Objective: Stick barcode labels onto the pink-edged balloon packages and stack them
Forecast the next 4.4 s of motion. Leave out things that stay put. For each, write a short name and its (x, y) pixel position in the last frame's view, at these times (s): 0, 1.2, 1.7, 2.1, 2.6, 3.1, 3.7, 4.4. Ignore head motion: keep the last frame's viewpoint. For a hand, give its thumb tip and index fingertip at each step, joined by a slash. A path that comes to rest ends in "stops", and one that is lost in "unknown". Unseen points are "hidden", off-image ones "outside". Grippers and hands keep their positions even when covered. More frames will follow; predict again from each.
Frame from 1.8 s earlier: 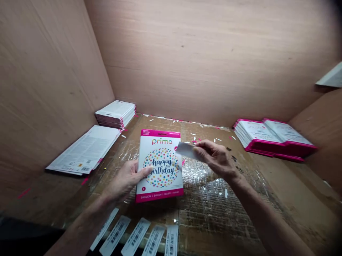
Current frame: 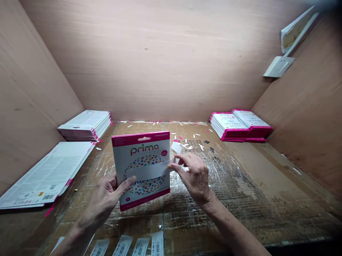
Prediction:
bundle of pink-edged balloon packages: (143, 171) (161, 176) (163, 171) (160, 176) (158, 177) (140, 171) (153, 173) (152, 167)
white paper strip: (155, 171) (152, 179) (156, 174) (154, 178) (157, 178) (141, 173) (136, 173) (139, 168)
white barcode label: (157, 245) (157, 245) (157, 245) (157, 245) (157, 245) outside (154, 171) (154, 166)
left hand: (136, 178)/(137, 175) (136, 175)/(137, 187) (113, 180)/(145, 169) (146, 177)/(156, 179) (153, 179)/(156, 181) (136, 176)/(137, 178) (150, 177)/(151, 179) (151, 172)/(152, 169)
right hand: (169, 165)/(173, 157) (165, 179)/(162, 172) (167, 174)/(165, 168) (164, 180)/(161, 173) (167, 176)/(163, 171) (160, 242)/(165, 247) (163, 170)/(166, 175) (159, 164)/(168, 162)

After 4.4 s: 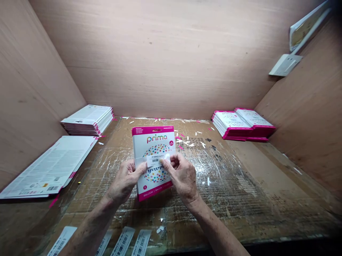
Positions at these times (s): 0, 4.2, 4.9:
left hand: (154, 166)/(155, 164) (77, 206)/(94, 199) (78, 182)/(92, 185)

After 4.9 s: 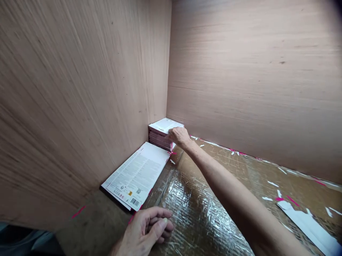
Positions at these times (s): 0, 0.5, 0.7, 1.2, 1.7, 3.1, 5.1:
bundle of pink-edged balloon packages: (166, 127) (232, 162) hidden hidden hidden hidden hidden
left hand: (170, 217)/(171, 218) (174, 195)/(160, 169) (224, 237)/(211, 198) outside outside outside outside
right hand: (168, 138)/(171, 134) (226, 147)/(222, 150) outside/(295, 241) outside outside outside outside

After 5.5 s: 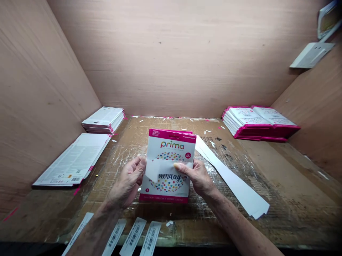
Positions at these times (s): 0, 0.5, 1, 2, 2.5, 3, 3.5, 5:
bundle of pink-edged balloon packages: (168, 166) (164, 171) (162, 176) (162, 174) (162, 173) (141, 159) (159, 165) (217, 133)
white paper strip: (163, 168) (159, 171) (158, 174) (157, 175) (158, 175) (133, 167) (137, 169) (216, 135)
white barcode label: (151, 238) (151, 238) (151, 238) (151, 238) (151, 238) (147, 250) (156, 170) (230, 131)
left hand: (151, 160)/(153, 164) (152, 167)/(159, 169) (155, 171)/(160, 172) (151, 171)/(159, 177) (157, 171)/(159, 173) (126, 165)/(130, 165) (151, 168)/(148, 174) unknown
right hand: (176, 166)/(173, 162) (171, 170)/(167, 167) (167, 173)/(165, 168) (167, 172)/(166, 168) (167, 172)/(166, 167) (154, 239)/(157, 242) (162, 170)/(169, 176) (240, 142)/(236, 149)

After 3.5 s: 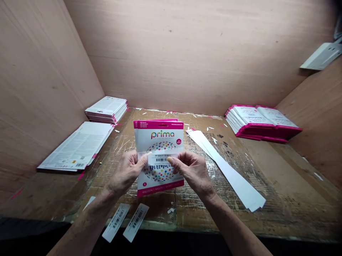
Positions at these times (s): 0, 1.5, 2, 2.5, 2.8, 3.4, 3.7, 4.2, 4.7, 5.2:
bunch of white paper strips: (227, 169) (227, 169) (227, 169) (227, 169) (227, 169) (227, 169) (227, 169) (227, 169) (227, 169) (208, 143)
bundle of pink-edged balloon packages: (160, 157) (216, 132) hidden hidden hidden hidden (275, 115) stops
white paper strip: (143, 157) (219, 131) hidden hidden hidden hidden hidden hidden hidden hidden
white barcode label: (162, 159) (236, 127) hidden hidden hidden hidden hidden hidden hidden hidden
bundle of pink-edged balloon packages: (107, 106) (107, 106) (107, 106) (107, 106) (107, 106) (125, 123) (139, 135) (161, 158) (157, 154) (152, 150)
right hand: (168, 159)/(174, 166) (243, 139)/(238, 145) unknown

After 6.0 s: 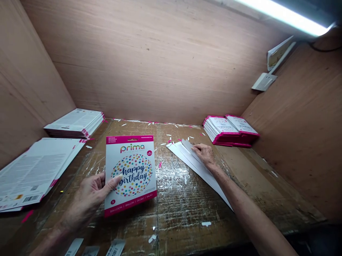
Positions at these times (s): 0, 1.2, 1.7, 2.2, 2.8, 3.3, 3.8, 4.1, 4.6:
bundle of pink-edged balloon packages: (131, 175) (133, 177) (132, 173) (152, 172) (153, 173) (148, 178) (145, 180) (140, 183) hidden
white paper strip: (192, 148) (127, 177) (141, 174) (147, 178) (144, 175) (144, 182) (143, 182) (138, 186) hidden
left hand: (127, 175)/(124, 175) (125, 181)/(128, 179) (120, 180)/(122, 176) (129, 185)/(137, 185) (114, 174)/(128, 172) (137, 177)/(142, 184) (137, 179)/(141, 184) (135, 183)/(137, 183) unknown
right hand: (193, 148)/(192, 149) (135, 173)/(145, 179) (155, 168)/(155, 167) (160, 178)/(157, 170) (160, 174)/(157, 169) (156, 181)/(154, 176) (153, 180)/(149, 178) (150, 179)/(146, 177) unknown

